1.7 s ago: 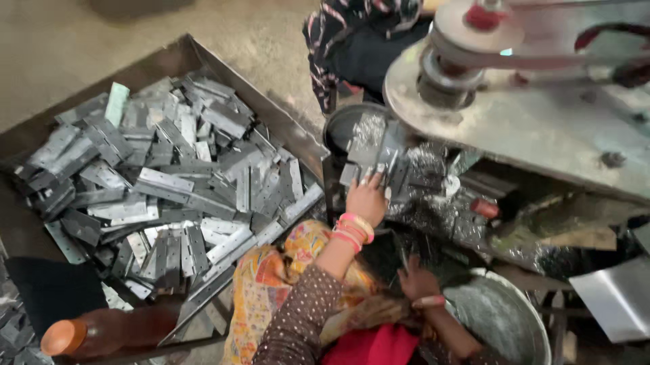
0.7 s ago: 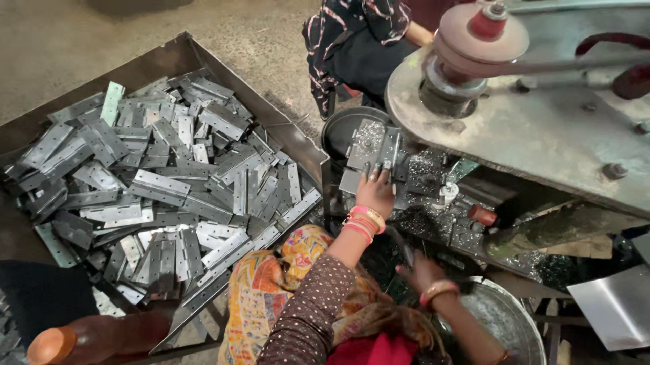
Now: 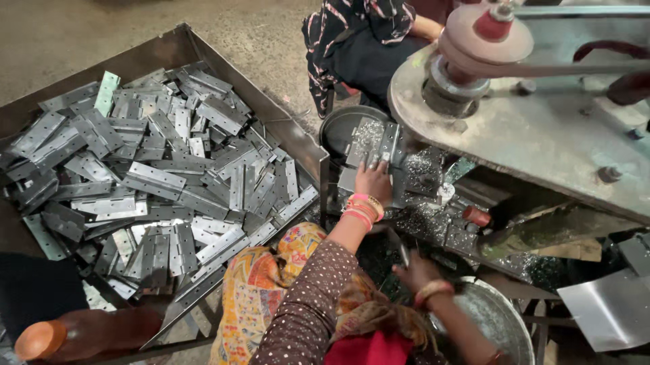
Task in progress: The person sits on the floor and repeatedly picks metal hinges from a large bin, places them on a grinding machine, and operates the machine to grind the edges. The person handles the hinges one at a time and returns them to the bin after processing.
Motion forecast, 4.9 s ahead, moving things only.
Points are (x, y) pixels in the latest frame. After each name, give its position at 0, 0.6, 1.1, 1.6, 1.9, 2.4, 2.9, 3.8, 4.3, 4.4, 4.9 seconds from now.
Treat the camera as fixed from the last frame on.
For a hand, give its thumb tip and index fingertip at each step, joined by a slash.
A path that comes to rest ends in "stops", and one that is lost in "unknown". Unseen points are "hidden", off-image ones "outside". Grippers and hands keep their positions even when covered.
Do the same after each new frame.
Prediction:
steel hinge: (237, 188) (237, 188) (231, 176) (262, 164) (336, 161) (386, 164) (389, 167) (387, 155) stops
bent metal machine lever: (403, 253) (414, 245) (423, 251) (408, 251) (401, 247) (400, 250) (397, 260) (403, 249) stops
left hand: (386, 183)/(386, 174) (321, 179)/(314, 170) (244, 175)/(237, 166) (252, 181)/(256, 167) (319, 170)/(328, 150) (388, 206)/(381, 192) (384, 198)/(380, 189) (388, 186)/(386, 178) (384, 183)/(385, 172) (383, 177)/(385, 168) (384, 185)/(384, 178)
right hand: (394, 266)/(409, 259) (406, 261)/(423, 254) (414, 267)/(431, 256) (402, 270)/(419, 263) (395, 266)/(412, 260) (393, 266)/(409, 258) (390, 272)/(405, 264) (391, 267)/(409, 259) (394, 266)/(411, 257) (395, 268)/(410, 261) (398, 257)/(415, 247)

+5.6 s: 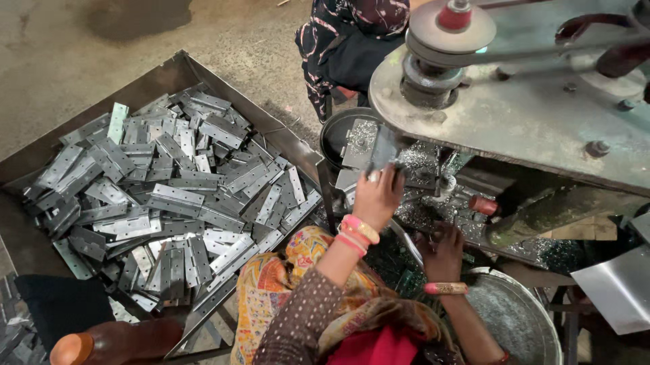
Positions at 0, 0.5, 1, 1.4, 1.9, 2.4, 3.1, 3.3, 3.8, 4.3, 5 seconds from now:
steel hinge: (385, 155) (383, 169) (385, 164) (386, 159) (385, 153) (387, 150) (390, 139) (390, 139) (390, 139) hidden hidden
steel hinge: hidden hidden hidden hidden hidden hidden hidden (243, 198) (278, 175) (378, 167) (386, 168)
bent metal machine lever: (411, 246) (410, 246) (405, 260) (406, 261) (411, 248) (411, 245) (423, 242) (427, 243) (418, 245) (409, 240) (405, 256)
left hand: (397, 182)/(397, 172) (386, 206)/(379, 195) (384, 200)/(379, 191) (388, 184)/(383, 183) (391, 188)/(387, 183) (391, 181)/(385, 172) (313, 188)/(306, 181) (252, 200)/(242, 185) (271, 192)/(269, 184) (383, 217)/(375, 199) (384, 206)/(380, 196)
right hand: (419, 236)/(439, 223) (416, 238)/(433, 225) (394, 274)/(414, 251) (401, 267)/(415, 260) (401, 263)/(418, 252) (401, 264)/(419, 253) (417, 261)/(435, 255) (422, 262)/(439, 254) (411, 262)/(429, 255) (402, 258)/(420, 250) (400, 271)/(416, 255)

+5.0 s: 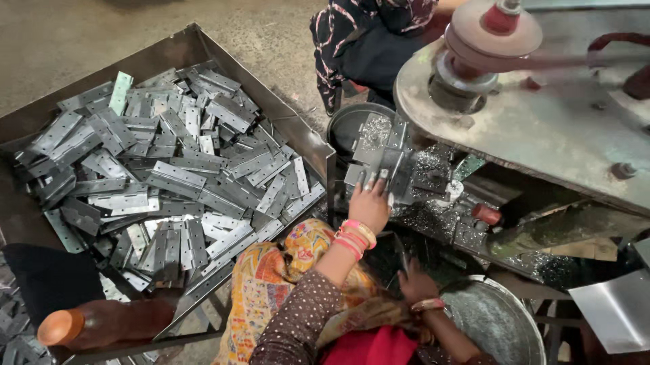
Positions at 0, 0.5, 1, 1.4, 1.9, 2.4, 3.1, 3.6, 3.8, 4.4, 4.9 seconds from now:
steel hinge: (394, 167) (395, 158) (397, 153) (397, 149) (396, 145) (394, 182) (395, 172) (395, 166) (397, 161) (397, 159) (393, 154)
left hand: (388, 206)/(385, 195) (392, 192)/(389, 185) (397, 188)/(393, 181) (393, 183)/(392, 177) (392, 173)/(393, 164) (393, 222)/(394, 213) (385, 216)/(379, 202) (389, 198)/(387, 183) (390, 195)/(386, 187) (388, 198)/(385, 186) (393, 195)/(390, 194)
right hand: (396, 272)/(412, 257) (397, 268)/(411, 263) (401, 267)/(417, 262) (400, 268)/(417, 259) (397, 268)/(414, 254) (420, 242)/(441, 231) (416, 243)/(433, 233) (391, 273)/(410, 257) (392, 269)/(412, 244) (394, 270)/(414, 252) (392, 273)/(409, 261)

